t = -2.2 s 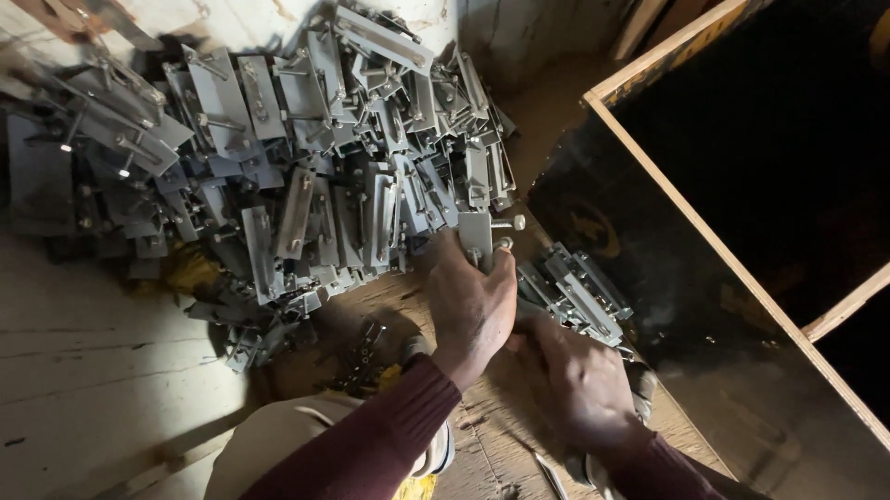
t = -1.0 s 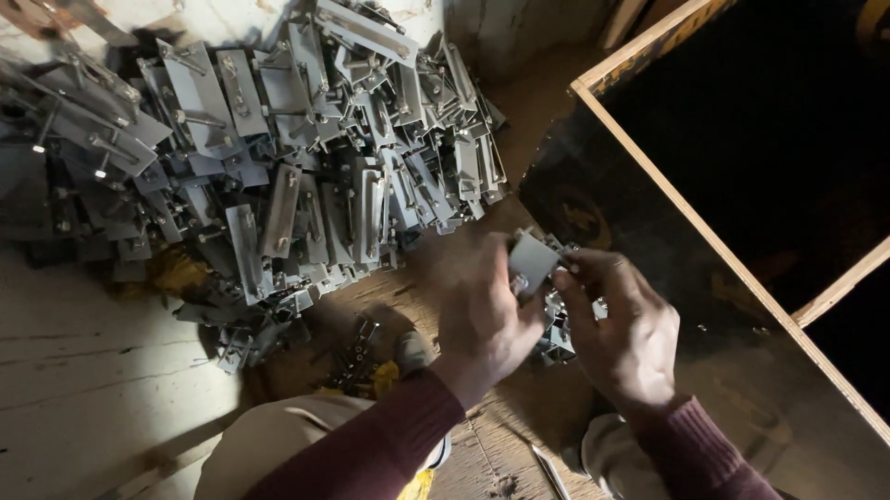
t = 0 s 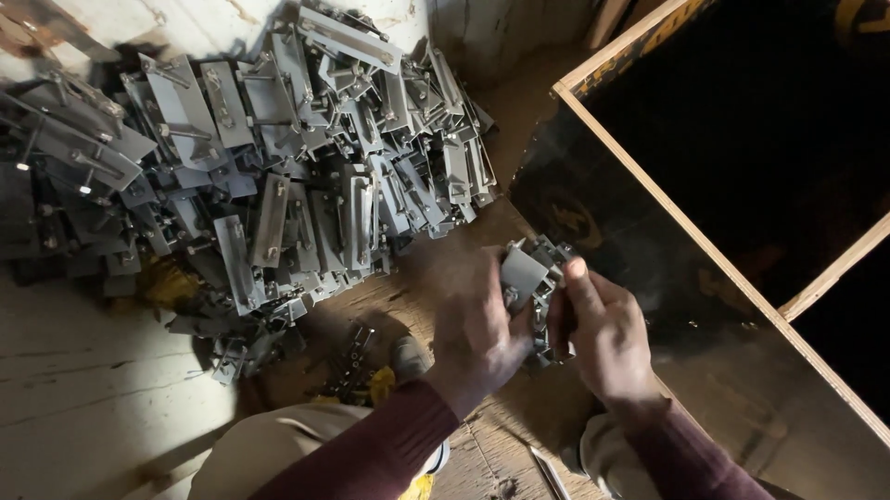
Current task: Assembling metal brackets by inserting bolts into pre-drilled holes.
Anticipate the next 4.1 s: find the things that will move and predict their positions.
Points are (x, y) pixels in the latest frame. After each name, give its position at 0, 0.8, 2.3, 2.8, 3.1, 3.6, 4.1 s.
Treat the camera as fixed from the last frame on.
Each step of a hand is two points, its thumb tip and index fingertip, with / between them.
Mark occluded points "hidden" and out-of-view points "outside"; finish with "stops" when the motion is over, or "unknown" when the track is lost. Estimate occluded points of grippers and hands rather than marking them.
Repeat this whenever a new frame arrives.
grey metal angle bracket with bolts: (523, 275) (524, 277) (554, 279) (531, 279) (518, 280) (496, 281) (496, 281)
left hand: (546, 299)/(508, 248) (539, 302)/(515, 259) (528, 265)/(518, 255) (497, 260)/(496, 259) (507, 253)/(513, 258) (431, 216)/(444, 221) (407, 204)/(424, 209)
right hand: (568, 264)/(545, 317) (574, 255)/(547, 313) (548, 285)/(544, 265) (575, 302)/(602, 284) (544, 291)/(571, 270) (338, 231)/(353, 233) (320, 229)/(328, 229)

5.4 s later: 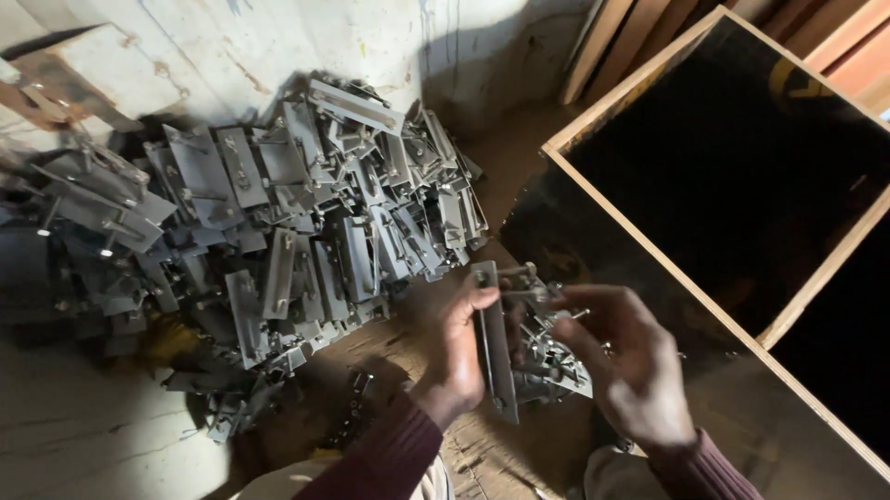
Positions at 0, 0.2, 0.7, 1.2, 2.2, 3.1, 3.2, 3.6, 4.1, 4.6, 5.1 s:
grey metal angle bracket with bolts: (496, 340) (511, 344) (515, 356) (517, 365) (518, 359) (503, 313) (501, 310) (499, 310) (477, 334) stops
left hand: (487, 291)/(503, 293) (490, 279)/(520, 284) (516, 305)/(530, 302) (540, 305)/(542, 325) (538, 298)/(542, 317) (537, 300)/(508, 284) (533, 297)/(504, 284) (535, 297)/(500, 287) (485, 273)/(462, 286) (478, 270)/(438, 273) (488, 272)/(454, 270)
right hand: (559, 328)/(564, 299) (564, 317)/(563, 283) (555, 322)/(560, 283) (573, 301)/(548, 316) (590, 310)/(575, 304) (554, 305)/(559, 360) (556, 312)/(549, 334) (552, 324)/(546, 327) (520, 366)/(516, 349) (518, 357)/(530, 351) (518, 356)/(539, 374)

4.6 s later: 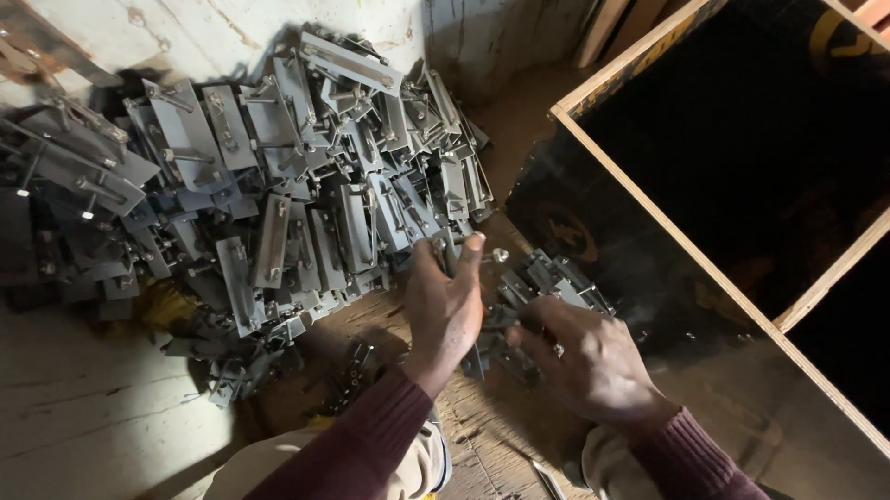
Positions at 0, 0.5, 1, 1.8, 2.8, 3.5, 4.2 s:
left hand: (474, 240)/(435, 244) (485, 243)/(452, 241) (479, 243)/(471, 260) (474, 242)/(449, 243) (458, 229)/(485, 245) (459, 231)/(483, 251) (460, 232)/(491, 246)
right hand: (515, 335)/(529, 328) (515, 333)/(538, 352) (513, 345)/(526, 335) (510, 338)/(528, 351) (525, 347)/(526, 339) (517, 356)/(505, 332) (527, 376)/(502, 338)

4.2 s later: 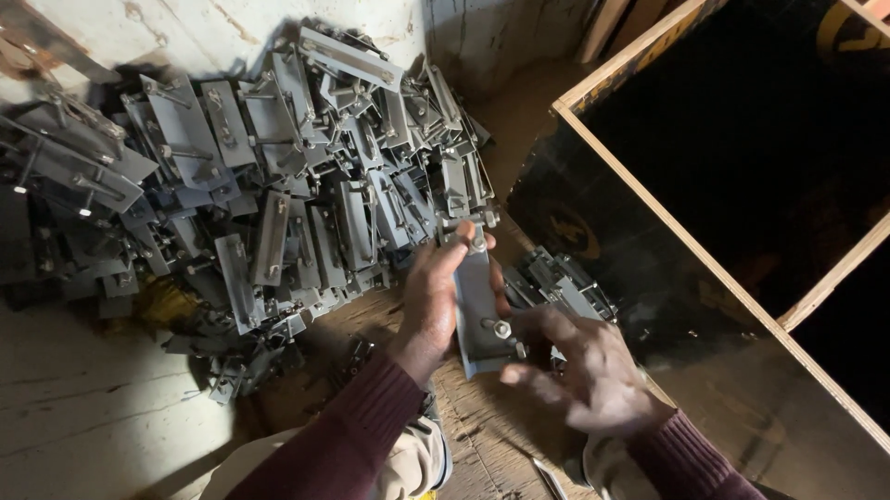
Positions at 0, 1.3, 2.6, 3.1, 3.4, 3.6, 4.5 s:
grey metal angle bracket with bolts: (477, 301) (506, 331) (471, 306) (477, 300) (508, 304) (538, 292) hidden
left hand: (461, 229)/(492, 244) (537, 277)/(544, 288) (482, 246)/(459, 251) (488, 252)/(463, 262) (507, 269)/(473, 275) (518, 276)/(527, 276) (467, 253)/(480, 259)
right hand: (527, 376)/(502, 338) (581, 296)/(579, 293) (502, 352)/(520, 350) (488, 343)/(507, 306) (481, 343)/(530, 301) (508, 320)/(524, 304) (522, 336)/(514, 304)

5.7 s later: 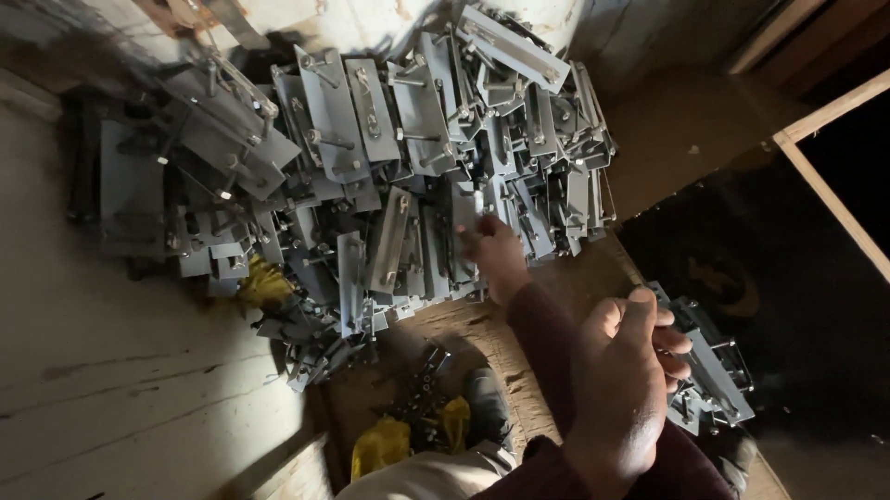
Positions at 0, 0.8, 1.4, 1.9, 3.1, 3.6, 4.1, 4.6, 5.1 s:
grey metal angle bracket with bolts: (466, 215) (661, 293) (808, 358) (782, 358) (697, 377) (680, 368) (686, 362) (687, 363) (640, 373)
left hand: (643, 294)/(669, 321) (714, 277)/(651, 288) outside/(829, 347) outside/(822, 360) (841, 386)/(775, 354) (784, 370)/(739, 369) (787, 378)/(744, 372) (791, 387)/(746, 375) (720, 337)/(691, 352)
right hand: (461, 229)/(463, 222) (680, 335)/(648, 323) outside/(840, 450) (831, 442)/(812, 391) (864, 437)/(848, 412) (835, 431)/(822, 393) (829, 418)/(822, 409) (827, 409)/(811, 428) (743, 448)/(744, 423)

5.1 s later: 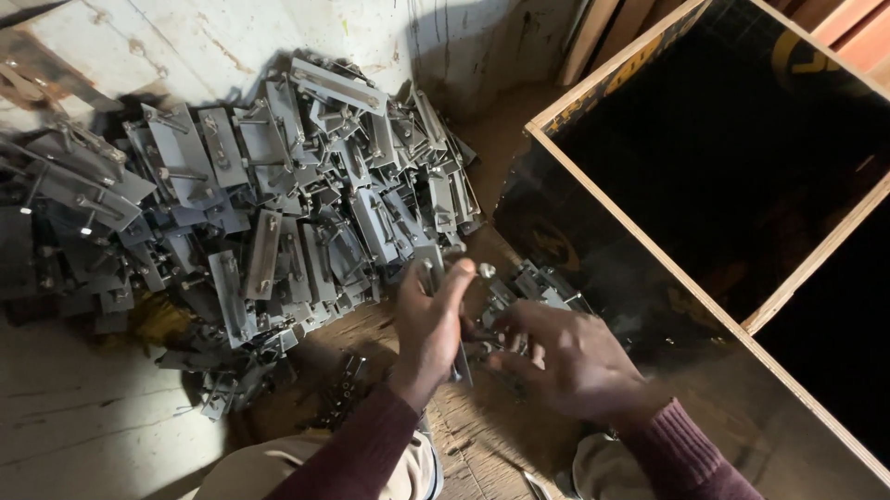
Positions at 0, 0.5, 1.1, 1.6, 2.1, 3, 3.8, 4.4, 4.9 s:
grey metal angle bracket with bolts: (446, 317) (442, 315) (445, 316) (462, 312) (475, 338) stops
left hand: (465, 269)/(457, 286) (456, 263)/(448, 279) (463, 266)/(457, 280) (456, 261)/(473, 268) (481, 272)/(491, 312) (496, 284)/(509, 317) (500, 287)/(512, 313) (496, 290)/(509, 318) (495, 280)/(503, 310)
right hand: (497, 348)/(503, 332) (486, 347)/(506, 334) (489, 346)/(502, 346) (528, 291)/(526, 301) (512, 312)/(516, 288) (525, 297)/(536, 336) (519, 307)/(534, 328) (516, 315)/(527, 336) (540, 285)/(526, 340)

